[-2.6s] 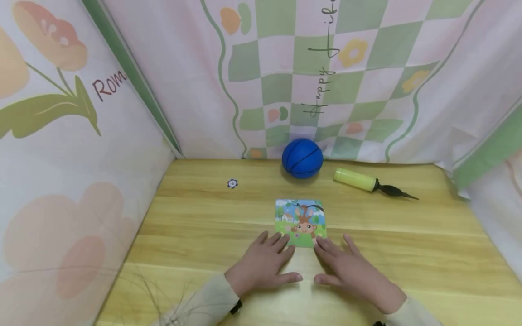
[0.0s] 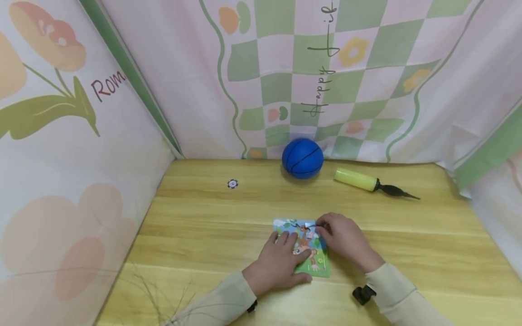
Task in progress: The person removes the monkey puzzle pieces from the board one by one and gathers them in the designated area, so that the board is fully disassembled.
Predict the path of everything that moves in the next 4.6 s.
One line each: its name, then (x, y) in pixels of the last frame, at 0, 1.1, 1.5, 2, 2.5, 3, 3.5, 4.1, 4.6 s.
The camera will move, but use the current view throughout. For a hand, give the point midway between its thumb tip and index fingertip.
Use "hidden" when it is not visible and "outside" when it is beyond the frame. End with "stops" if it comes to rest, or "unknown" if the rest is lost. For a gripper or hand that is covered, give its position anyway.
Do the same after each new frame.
blue corner puzzle piece with dark branch: (316, 227) (398, 225) stops
blue puzzle piece with branch and monkey tail: (300, 227) (300, 227) (300, 227) (300, 227) (300, 227) (298, 227) (301, 229) (363, 224) (368, 224)
left hand: (324, 265) (323, 266) (322, 264) (311, 261) unknown
right hand: (327, 227) (413, 217) (412, 213) (341, 220) (314, 229) (312, 227) (315, 223) (379, 218) (384, 220)

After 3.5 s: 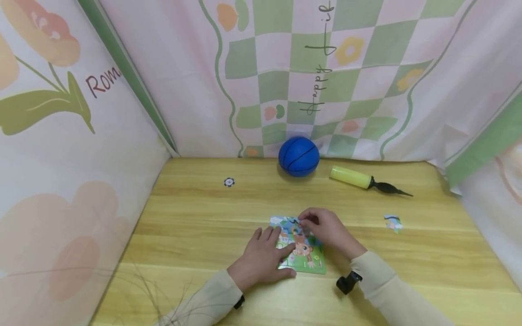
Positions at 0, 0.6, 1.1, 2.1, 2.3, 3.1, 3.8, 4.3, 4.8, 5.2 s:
blue puzzle piece with branch and monkey tail: (299, 226) (359, 221) (363, 221) hidden hidden (364, 222) stops
corner puzzle piece with sky and leaves: (279, 223) (279, 223) (279, 223) (279, 223) (279, 223) (277, 224) (279, 224) (326, 217) (334, 221) (336, 222)
left hand: (307, 258) (308, 259) (308, 259) (299, 257) (296, 258) (295, 255) unknown
right hand: (311, 221) (374, 215) (379, 217) (351, 211) (332, 212) (295, 225) (296, 221) (341, 210) (351, 214) (350, 214)

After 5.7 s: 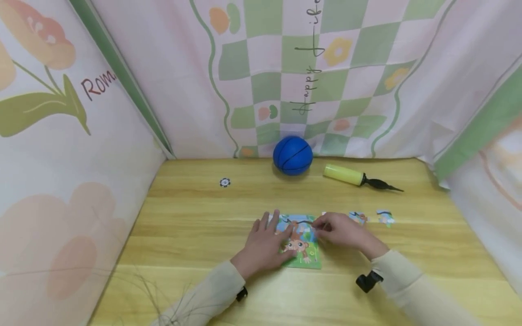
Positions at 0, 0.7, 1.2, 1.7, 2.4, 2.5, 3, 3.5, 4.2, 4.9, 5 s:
puzzle piece with monkey eye and green leaf: (309, 238) (308, 239) (307, 239) (306, 239) (390, 237) (395, 243) stops
right hand: (325, 229) (320, 237) (320, 237) (321, 235) (403, 230) (410, 235) (407, 238) (390, 226) (314, 232) (299, 232) (300, 232)

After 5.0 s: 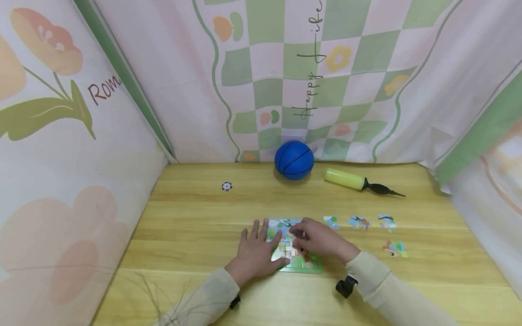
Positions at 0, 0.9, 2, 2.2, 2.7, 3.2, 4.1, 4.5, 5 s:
puzzle piece with monkey face: (293, 243) (295, 244) (367, 247) stops
right hand: (302, 236) (303, 230) (375, 239) (376, 239) (377, 237) (367, 232) (292, 239) stops

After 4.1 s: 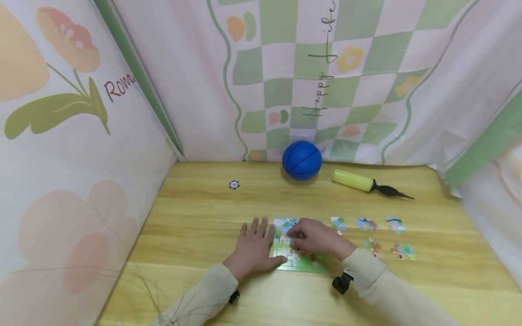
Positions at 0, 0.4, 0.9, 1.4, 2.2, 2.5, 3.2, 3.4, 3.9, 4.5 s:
puzzle piece with small house and grass: (282, 242) (283, 241) (284, 240) (336, 245) (345, 250) (345, 250) hidden hidden hidden hidden
right hand: (299, 239) (299, 239) (299, 236) (344, 238) (360, 242) (355, 240) (329, 248) stops

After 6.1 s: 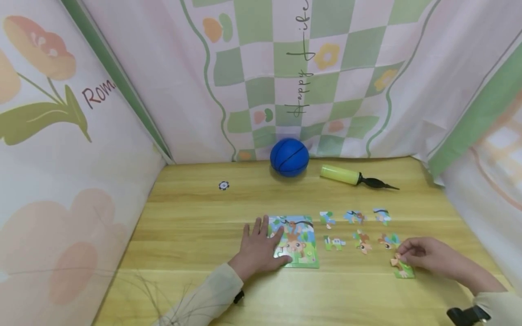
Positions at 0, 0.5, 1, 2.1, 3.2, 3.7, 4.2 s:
green puzzle piece with pink flower: (295, 260) (295, 260) (295, 260) (289, 257) (372, 272) stops
right hand: (410, 258) (394, 247) (334, 231) (303, 249) (385, 265) (384, 263) (350, 239)

